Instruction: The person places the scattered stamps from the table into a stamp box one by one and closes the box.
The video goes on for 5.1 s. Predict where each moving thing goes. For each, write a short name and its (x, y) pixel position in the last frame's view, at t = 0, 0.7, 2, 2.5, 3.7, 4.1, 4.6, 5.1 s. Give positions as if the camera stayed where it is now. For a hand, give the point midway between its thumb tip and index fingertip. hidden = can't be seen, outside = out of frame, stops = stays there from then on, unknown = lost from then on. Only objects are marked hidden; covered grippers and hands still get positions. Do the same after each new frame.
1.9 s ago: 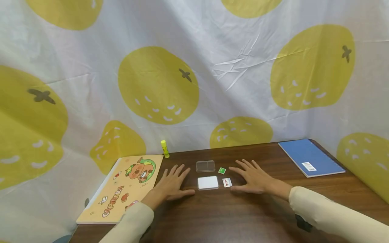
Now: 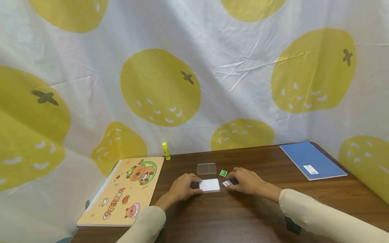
white stamp with red picture: (228, 184) (227, 184) (225, 185) (223, 180) (207, 184) (205, 185) stops
right hand: (227, 180) (228, 182) (226, 182) (223, 172) (209, 177) stops

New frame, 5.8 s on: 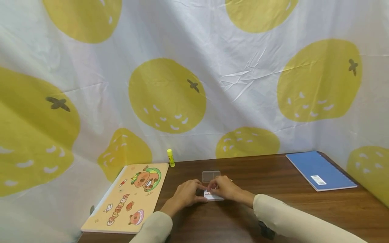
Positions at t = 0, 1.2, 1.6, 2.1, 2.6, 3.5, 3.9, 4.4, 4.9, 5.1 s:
right hand: (211, 186) (214, 184) (219, 181) (226, 175) (227, 177) (229, 183) (229, 183) (229, 182) (226, 180) (224, 180)

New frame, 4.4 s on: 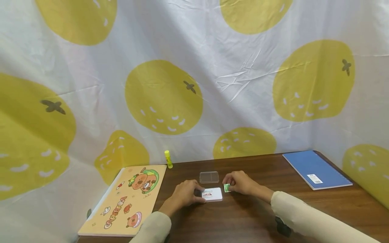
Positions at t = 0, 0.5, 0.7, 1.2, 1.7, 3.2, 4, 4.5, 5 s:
green stamp: (227, 188) (225, 186) (222, 186) (217, 190) (218, 192) stops
left hand: (207, 192) (207, 192) (207, 192) (207, 192) (207, 191) (207, 188) (202, 176) (206, 175) (206, 176)
right hand: (226, 182) (224, 181) (221, 180) (217, 184) (217, 186) (219, 185) (220, 175) stops

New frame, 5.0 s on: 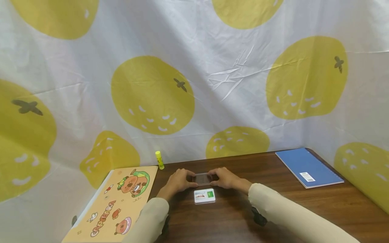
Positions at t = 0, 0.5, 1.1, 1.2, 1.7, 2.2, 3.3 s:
clear plastic box lid: (202, 179) (203, 180) (204, 186) (204, 187) (204, 194) stops
left hand: (199, 177) (199, 179) (200, 184) (200, 185) (200, 190) (200, 194) (200, 195)
right hand: (211, 176) (211, 177) (213, 182) (213, 183) (214, 189) stops

